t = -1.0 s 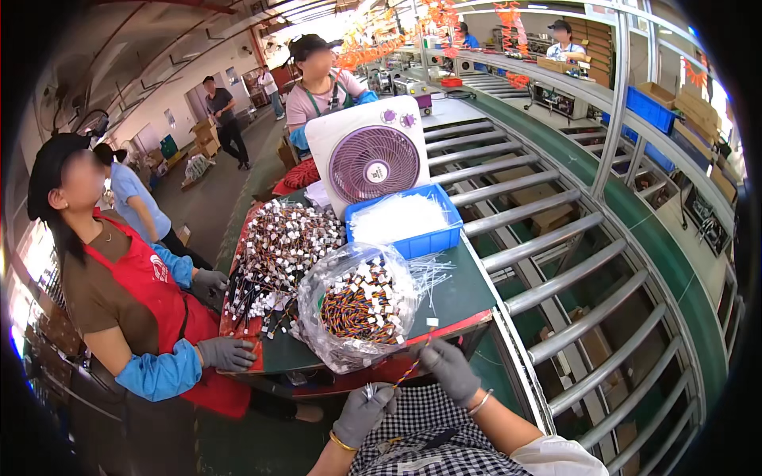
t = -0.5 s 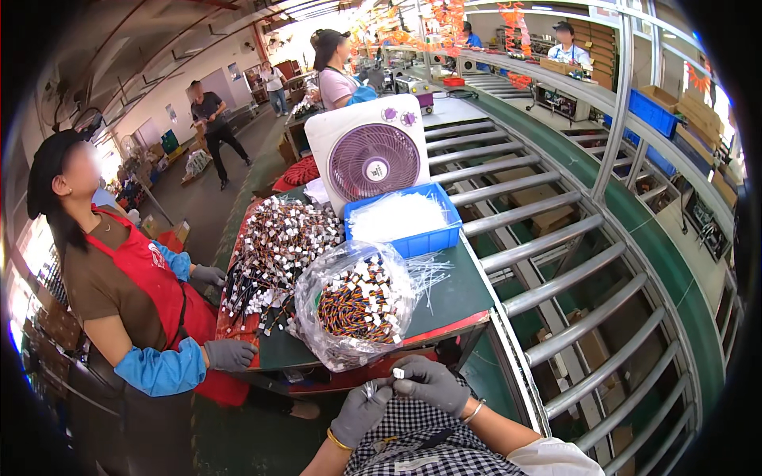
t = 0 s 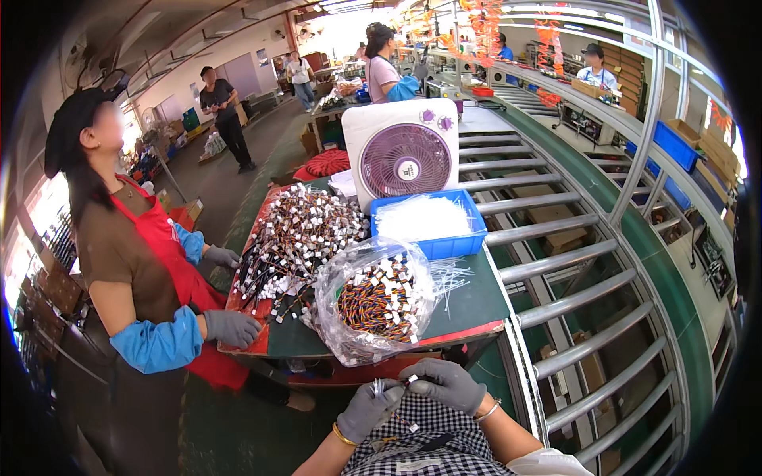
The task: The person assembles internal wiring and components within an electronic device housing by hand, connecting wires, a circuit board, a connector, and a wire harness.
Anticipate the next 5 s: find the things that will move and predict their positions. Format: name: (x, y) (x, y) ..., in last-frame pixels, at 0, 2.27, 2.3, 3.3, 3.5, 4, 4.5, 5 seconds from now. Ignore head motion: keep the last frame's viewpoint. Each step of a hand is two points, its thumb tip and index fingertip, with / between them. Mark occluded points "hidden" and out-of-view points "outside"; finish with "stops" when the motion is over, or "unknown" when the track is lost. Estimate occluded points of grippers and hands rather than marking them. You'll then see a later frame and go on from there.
twisted multicolor wire harness with white connectors: (405, 388) (387, 370) (387, 371) (389, 371) (390, 372) (394, 373) (390, 370) (392, 377)
bunch of white zip ties: (377, 388) (361, 373) (361, 375) (367, 385) (368, 386) (373, 387) (374, 385) (379, 390)
single white zip tie: hidden (417, 349) (417, 351) (409, 360) (411, 361) (420, 360) (420, 360) (412, 373)
left hand: (401, 389)/(409, 389) (385, 371)/(393, 366) (385, 371)/(393, 367) (390, 379)/(395, 373) (391, 380)/(395, 374) (395, 382)/(396, 377) (397, 380)/(397, 374) (401, 385)/(398, 374)
right hand: (415, 388)/(409, 375) (459, 341)/(455, 333) (457, 343)/(453, 334) (432, 355)/(431, 344) (434, 354)/(433, 344) (434, 356)/(435, 332) (410, 367)/(403, 346) (404, 377)/(398, 364)

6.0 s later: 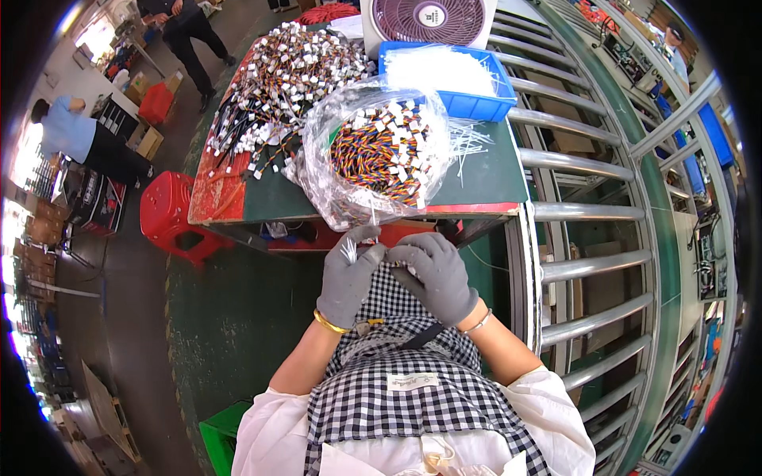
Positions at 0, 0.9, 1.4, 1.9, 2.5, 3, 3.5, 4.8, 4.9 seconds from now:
twisted multicolor wire harness with white connectors: (388, 258) (391, 271) (404, 282) (403, 282) (397, 277) (373, 282) (225, 124) hidden hidden
bunch of white zip ties: (349, 251) (358, 259) (372, 269) (372, 269) (373, 285) (353, 280) (213, 137) (376, 261) (382, 258)
single white zip tie: (375, 232) (381, 246) (396, 256) (396, 256) (400, 266) (373, 269) hidden hidden hidden
left hand: (380, 248)/(376, 225) (383, 253)/(390, 242) (392, 263)/(395, 249) (392, 265)/(394, 249) (392, 280)/(396, 263) (376, 273)/(381, 253) (233, 130)/(227, 118) (402, 260)/(415, 280) (406, 255)/(416, 277)
right hand: (399, 274)/(397, 256) (392, 290)/(393, 275) (400, 270)/(401, 243) (401, 268)/(400, 245) (411, 260)/(413, 255) (385, 289)/(379, 288) (393, 185)/(389, 171) (424, 255)/(409, 237) (423, 262)/(414, 246)

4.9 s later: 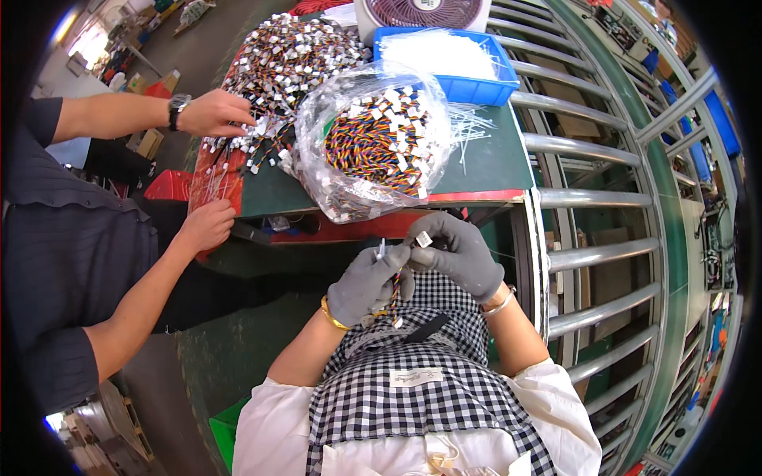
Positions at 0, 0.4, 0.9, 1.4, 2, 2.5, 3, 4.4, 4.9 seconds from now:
twisted multicolor wire harness with white connectors: (398, 281) (417, 246) (393, 258) (399, 254) (407, 267) (416, 265) (419, 254) hidden hidden
bunch of white zip ties: (381, 250) (374, 258) (372, 246) (384, 252) (376, 241) (385, 244) (389, 243) (269, 66) hidden
open purple device housing with circuit boards and power cord: hidden hidden hidden (572, 67) (572, 67) (572, 67) (572, 67) (556, 46) (570, 53)
flat gray pallet board: hidden hidden hidden (577, 99) (577, 99) (577, 99) (577, 99) (549, 92) (574, 93)
left hand: (406, 246)/(418, 268) (405, 260)/(414, 259) (401, 247)/(412, 242) (404, 259)/(407, 241) (404, 244)/(417, 244) (415, 245)/(424, 244) (421, 246)/(426, 242) (296, 64)/(290, 58) (380, 136)/(375, 143)
right hand: (423, 253)/(414, 236) (446, 223)/(446, 211) (418, 245)/(423, 213) (394, 257)/(394, 233) (505, 196)/(505, 199) (496, 212)/(510, 212) (489, 209)/(499, 206) (587, 66)/(591, 53) (469, 141)/(472, 138)

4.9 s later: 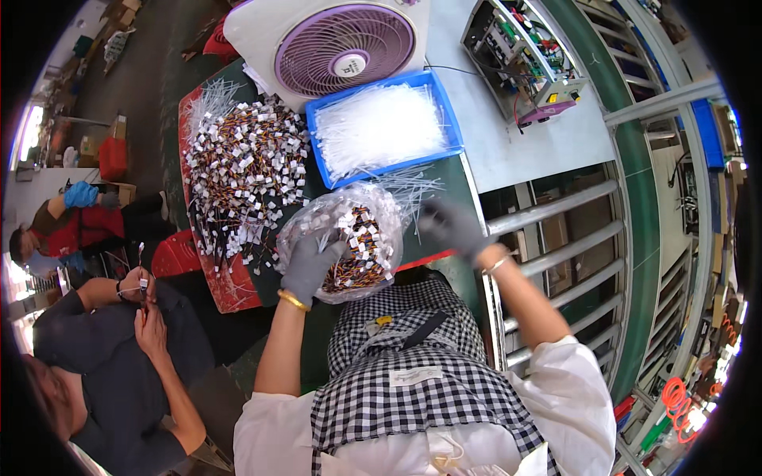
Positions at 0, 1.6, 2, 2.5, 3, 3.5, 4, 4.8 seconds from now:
bunch of white zip ties: hidden hidden hidden (620, 398) (638, 344) hidden hidden (518, 113)
clear plastic bag of wire harnesses: (342, 243) (490, 288) (570, 315) (551, 432) outside outside hidden hidden
open purple device housing with circuit boards and power cord: (522, 63) (522, 63) (522, 63) (522, 63) (522, 63) (522, 63) (513, 54) (529, 90)
flat gray pallet board: (524, 101) (524, 101) (524, 101) (524, 101) (524, 101) (524, 101) (500, 85) (517, 121)
left hand: (346, 244)/(343, 237) (464, 200)/(474, 190) (640, 252)/(639, 246) (597, 416)/(592, 411) (619, 366)/(619, 354) (610, 305)/(604, 295) (504, 82)/(498, 67) (530, 131)/(525, 104)
right hand: (421, 223)/(426, 204) (499, 315)/(495, 286) (545, 340)/(541, 329) (579, 409)/(578, 387) outside outside outside (543, 389)/(543, 386)

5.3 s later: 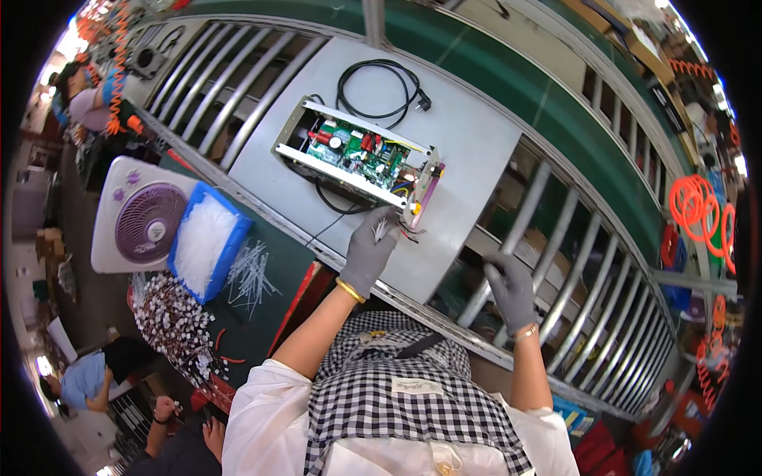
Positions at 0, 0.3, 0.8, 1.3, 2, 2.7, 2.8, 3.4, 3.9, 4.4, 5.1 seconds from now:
bunch of white zip ties: (381, 228) (383, 220) (486, 226) (546, 243) (462, 208) (467, 210) (467, 210) (471, 213) (469, 204) stops
open purple device housing with circuit boards and power cord: (360, 163) (433, 204) (493, 245) (493, 245) (498, 245) stops
flat gray pallet board: (375, 167) (422, 187) (465, 215) stops
left hand: (400, 233)/(398, 211) (406, 219)/(410, 211) (503, 238)/(506, 233) (555, 253)/(543, 242) (490, 224)/(485, 225) (490, 222)/(489, 226) (490, 222)/(489, 226) (493, 225)/(492, 227) (492, 217)/(490, 219) stops
right hand: (492, 269)/(493, 257) (496, 268)/(496, 243) (566, 253)/(575, 233) (549, 262)/(560, 239) (542, 269)/(541, 268) (544, 265)/(542, 265) (544, 266)/(541, 265) (544, 268)/(541, 267) (548, 278)/(553, 275) (450, 286)/(455, 282) (484, 332)/(485, 327)

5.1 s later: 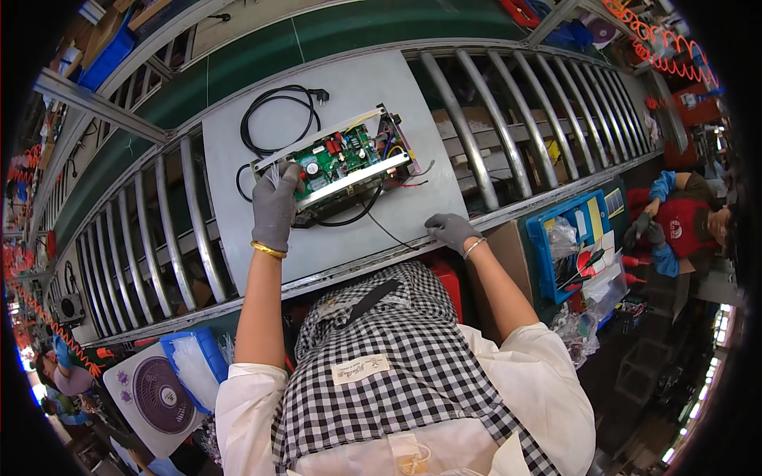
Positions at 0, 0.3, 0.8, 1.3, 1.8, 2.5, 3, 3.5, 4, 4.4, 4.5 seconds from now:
bunch of white zip ties: (273, 175) (313, 193) (351, 265) (363, 298) (346, 264) hidden hidden hidden hidden (346, 151) (348, 150)
open purple device housing with circuit boards and power cord: (335, 165) (334, 166) (345, 208) (353, 226) (343, 210) (333, 188) (335, 200) (333, 193) (332, 184) (329, 176) (330, 176)
left hand: (297, 167)/(302, 169) (326, 185)/(321, 176) (353, 262)/(350, 248) (362, 296)/(363, 276) (354, 254)/(347, 247) (362, 186)/(364, 157) (362, 182)/(363, 162) (362, 181)/(362, 160) (377, 173)/(369, 158) (361, 147)/(358, 147) (364, 145)/(365, 147)
right hand: (432, 231)/(432, 226) (436, 140)/(435, 138) (377, 152)/(380, 153) (348, 185)/(355, 181) (367, 152)/(357, 155) (378, 144)/(379, 146) (381, 148)/(374, 151) (378, 146)/(376, 155) (369, 130)/(365, 135) (370, 146)/(365, 138) (372, 144)/(369, 139)

